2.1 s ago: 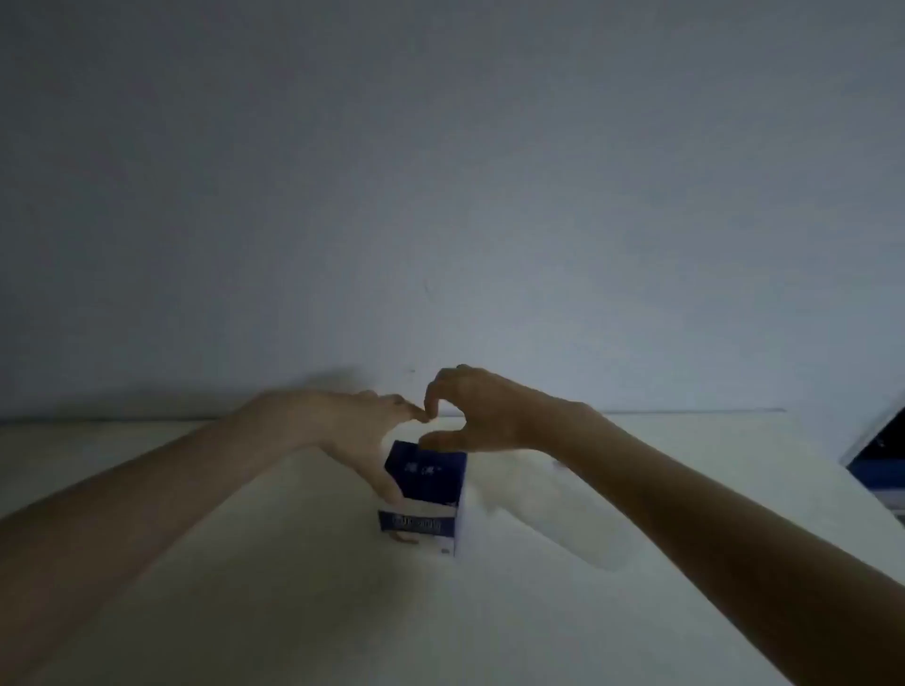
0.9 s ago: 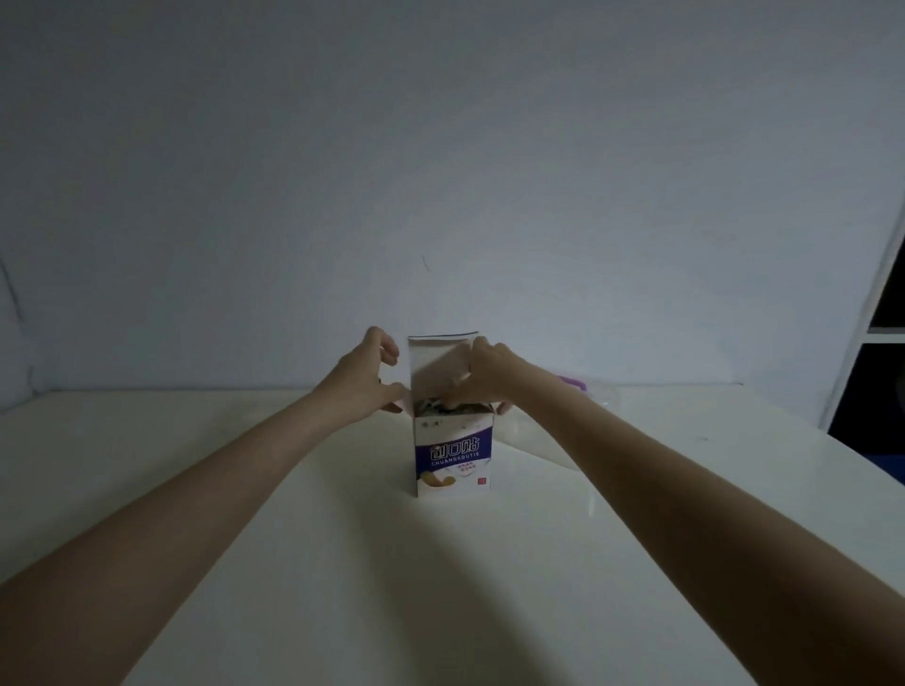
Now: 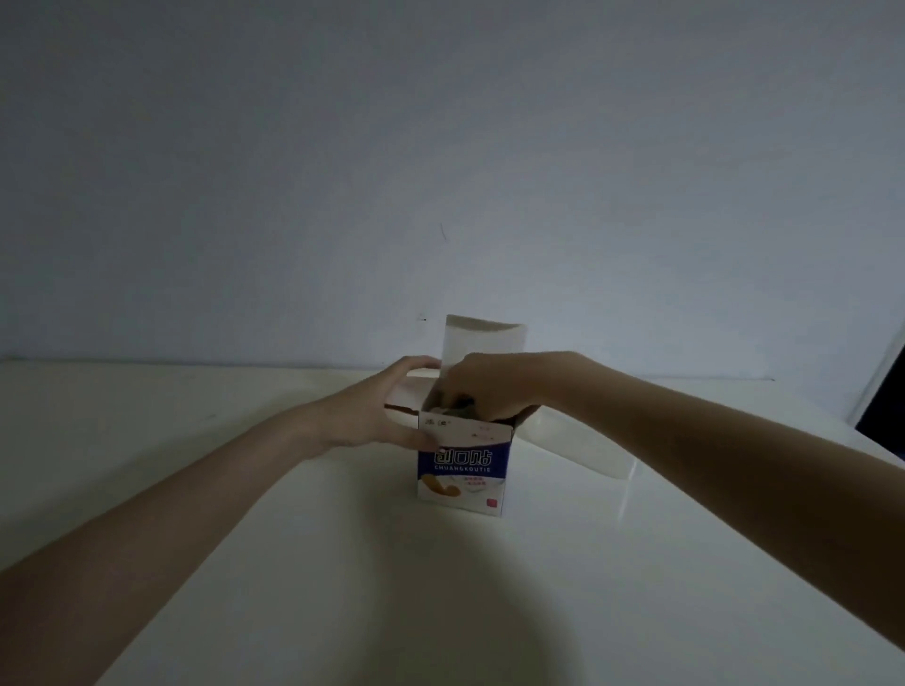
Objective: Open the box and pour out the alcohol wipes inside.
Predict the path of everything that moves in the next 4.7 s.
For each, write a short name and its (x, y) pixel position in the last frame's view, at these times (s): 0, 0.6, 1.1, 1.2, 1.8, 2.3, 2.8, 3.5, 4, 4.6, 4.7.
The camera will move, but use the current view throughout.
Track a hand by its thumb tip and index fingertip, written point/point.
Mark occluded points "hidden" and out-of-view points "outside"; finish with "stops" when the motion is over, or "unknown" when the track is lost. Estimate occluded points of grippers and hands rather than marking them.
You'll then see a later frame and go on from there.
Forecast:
blue and white cardboard box: (465, 461) (366, 384) (417, 340) (418, 335) (431, 310) (454, 335) (416, 342) (403, 344) (381, 338) (433, 376) (433, 376)
large bunch of wipe packets: hidden (453, 323) (451, 481) stops
small handful of wipe packets: hidden hidden hidden hidden hidden hidden (475, 394) (501, 443) hidden hidden hidden
left hand: (447, 443)/(448, 363) (379, 388)/(376, 308) (406, 371)/(412, 283) (404, 370)/(421, 282) (406, 363)/(424, 272) (423, 377)/(455, 292) (385, 386)/(407, 308) (384, 387)/(394, 303) (379, 377)/(367, 303) (402, 321)/(382, 281) (451, 322)/(444, 289)
right hand: (449, 410)/(427, 410) (465, 308)/(487, 314) (481, 417)/(498, 372) (469, 346)/(479, 328) (458, 329)/(459, 288) (439, 349)/(443, 322) (484, 394)/(499, 405) (422, 370)/(408, 374) (412, 369)/(403, 338) (515, 360)/(520, 334) (552, 421)/(558, 355)

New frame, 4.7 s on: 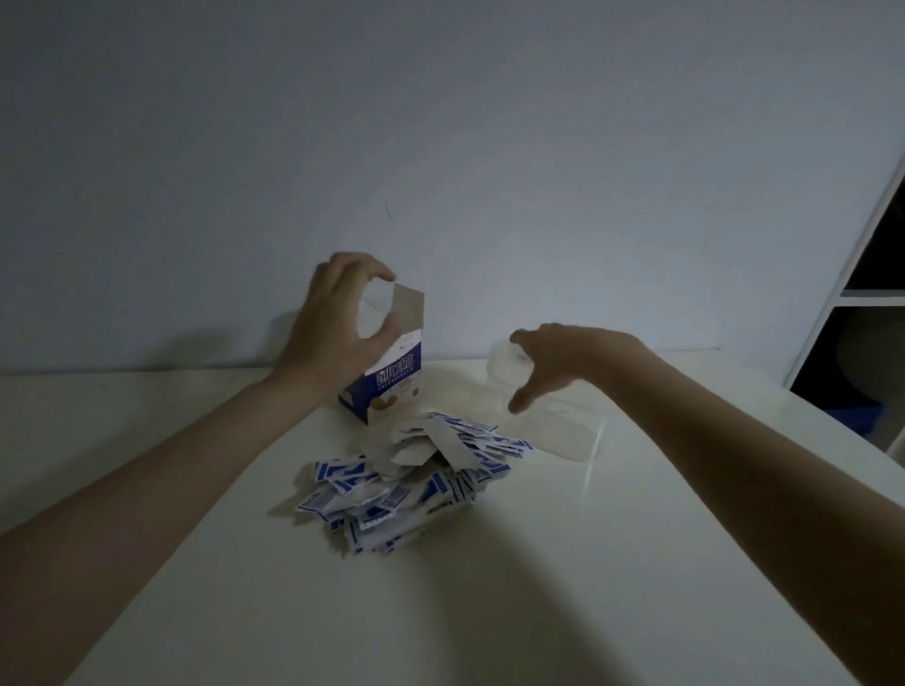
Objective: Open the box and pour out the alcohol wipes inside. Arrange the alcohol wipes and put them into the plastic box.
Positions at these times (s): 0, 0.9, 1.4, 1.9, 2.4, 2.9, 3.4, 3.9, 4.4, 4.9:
large bunch of wipe packets: (403, 485) (403, 485) (413, 509) (412, 459) (412, 505) stops
stack of blue and white wipe packets: hidden hidden hidden (504, 468) (523, 452) (537, 458) (593, 465) (559, 449) (597, 459) (581, 430)
blue and white wipe packet: hidden hidden hidden hidden (528, 498) (528, 498) (531, 478) hidden hidden hidden
left hand: (398, 310)/(387, 274) (523, 422)/(506, 324) (454, 543)/(459, 465) (433, 455)/(450, 454) (507, 453)/(514, 424) (504, 437)/(504, 438) (500, 482)/(516, 463) (525, 454)/(522, 448) (516, 427)/(508, 422) (503, 454)/(514, 427)
right hand: (511, 408)/(514, 339) (572, 368)/(584, 342) (469, 493)/(468, 476) (507, 463)/(501, 436) (521, 441)/(550, 459) (526, 449)/(531, 446) (585, 459)/(581, 462) (555, 440)/(551, 436) (588, 446)/(591, 451) (568, 420)/(572, 399)

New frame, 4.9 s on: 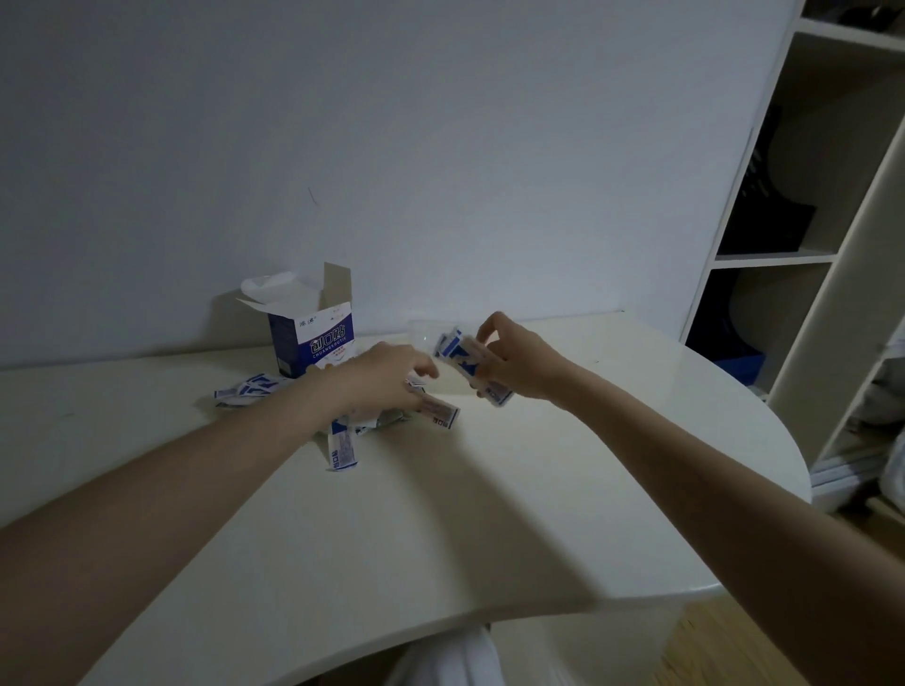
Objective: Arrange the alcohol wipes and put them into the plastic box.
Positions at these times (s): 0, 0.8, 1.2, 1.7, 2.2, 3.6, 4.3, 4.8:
stack of blue and white wipe packets: (474, 368) (480, 423) (482, 423) (465, 284) (489, 352) stops
stack of blue and white wipe packets: hidden hidden hidden hidden hidden hidden (417, 379) (436, 394)
blue and white wipe packet: (341, 443) (341, 443) (341, 443) (341, 443) (341, 443) (341, 443) (363, 414) (363, 398)
left hand: (422, 402)/(433, 381) (447, 436)/(449, 412) (444, 419)/(448, 420) (430, 294)/(436, 272) (462, 342)/(464, 346) (422, 335)/(435, 326) (383, 411)/(378, 377) (373, 379)/(374, 364)
right hand: (473, 367)/(476, 349) (490, 421)/(481, 409) (504, 409)/(494, 419) (491, 278)/(478, 287) (503, 354)/(485, 356) (431, 313)/(433, 322) (428, 385)/(418, 352) (429, 369)/(439, 385)

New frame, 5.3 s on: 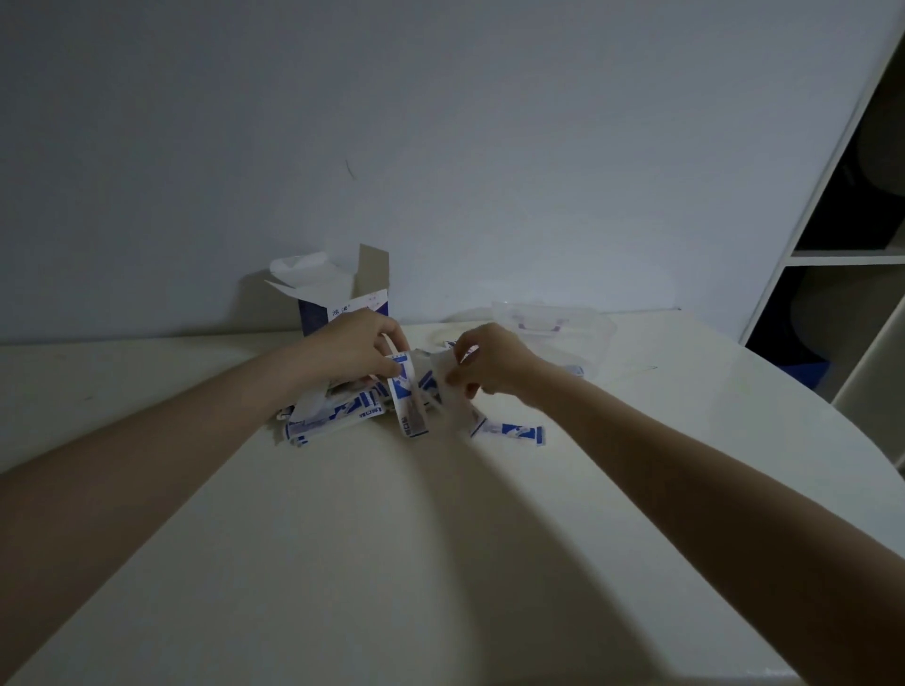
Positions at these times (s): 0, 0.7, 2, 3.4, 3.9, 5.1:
stack of blue and white wipe packets: (455, 390) (454, 357) (535, 428) (450, 399) (467, 348) (510, 370)
left hand: (401, 370)/(406, 356) (419, 354)/(426, 355) (467, 416)/(459, 395) (348, 430)/(356, 399) (414, 347)/(398, 360) (439, 424)/(413, 419)
right hand: (449, 385)/(447, 374) (464, 355)/(468, 344) (527, 440)/(537, 419) (439, 399)/(448, 388) (460, 350)/(463, 351) (514, 371)/(511, 373)

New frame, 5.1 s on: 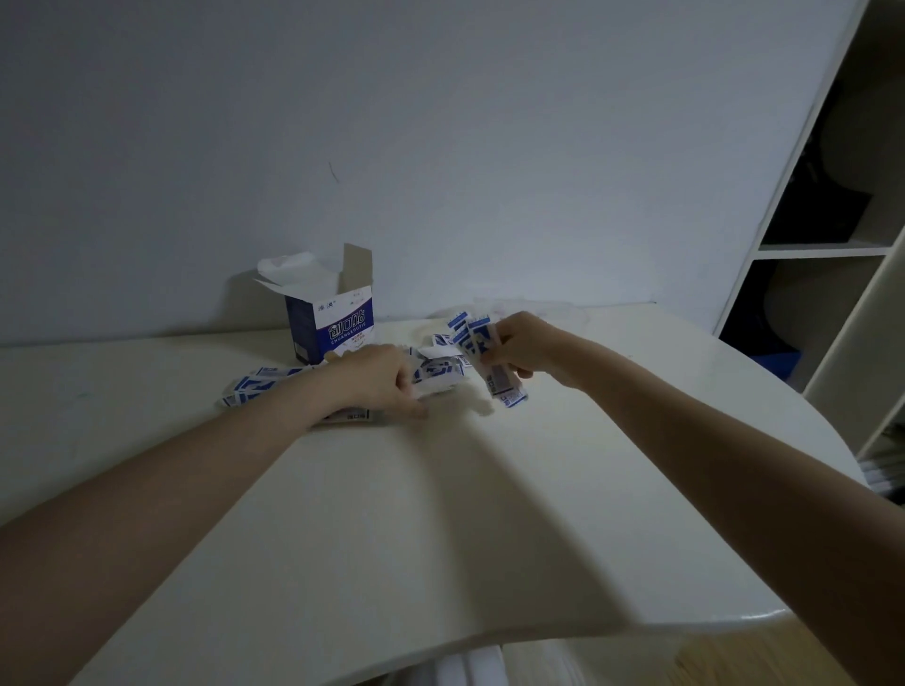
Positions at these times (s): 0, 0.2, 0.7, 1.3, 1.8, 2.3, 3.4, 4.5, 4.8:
stack of blue and white wipe packets: (488, 359) (485, 363) (446, 377) (461, 330) (495, 376) (493, 338) (500, 396) (531, 352) (531, 355)
blue and white wipe packet: hidden hidden hidden (458, 395) (470, 390) (453, 349) hidden hidden hidden
left hand: (422, 411)/(397, 407) (421, 415)/(403, 416) (418, 385)/(411, 380) (453, 352)/(445, 347) (448, 382)/(456, 377) (449, 347)/(447, 341) (463, 394)/(477, 388) (540, 326)/(514, 349) (520, 334)/(511, 345)
right hand: (492, 360)/(489, 363) (488, 368)/(482, 368) (448, 388)/(451, 385) (453, 332)/(448, 329) (520, 376)/(514, 375) (483, 338)/(488, 336) (524, 391)/(515, 393) (542, 339)/(541, 345) (543, 335)/(545, 346)

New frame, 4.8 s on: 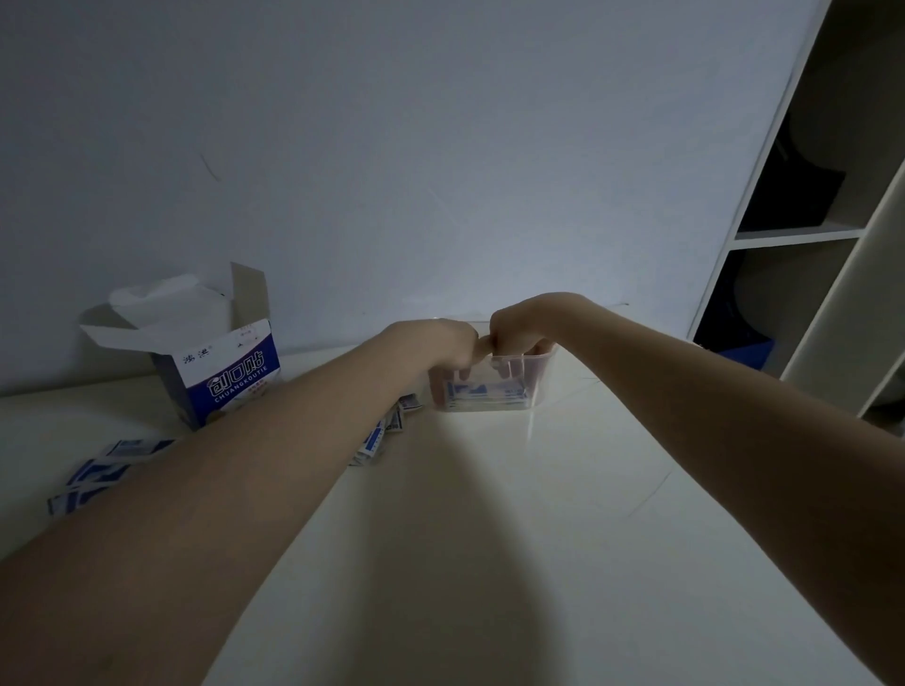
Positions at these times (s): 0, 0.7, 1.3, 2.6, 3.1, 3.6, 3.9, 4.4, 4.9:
stack of blue and white wipe packets: (486, 389) (477, 411) stops
small bunch of wipe packets: hidden hidden (316, 462) (398, 405) (414, 445) (451, 424) (460, 424) (446, 423) (514, 447)
blue and white wipe packet: hidden hidden hidden hidden (367, 415) (359, 424) (386, 426) hidden hidden
left hand: (472, 362)/(463, 375) (321, 430)/(312, 409) (277, 476)/(264, 460) (375, 405)/(374, 420) (367, 433)/(366, 443) (345, 411)/(346, 411) (371, 421)/(373, 421) (400, 397)/(408, 385) (442, 477)/(431, 466)
right hand: (500, 361)/(504, 372) (327, 394)/(350, 409) (314, 447)/(312, 420) (393, 394)/(410, 410) (405, 440)/(414, 446) (434, 422)/(451, 420) (442, 417)/(437, 423) (426, 418)/(422, 390) (495, 437)/(498, 430)

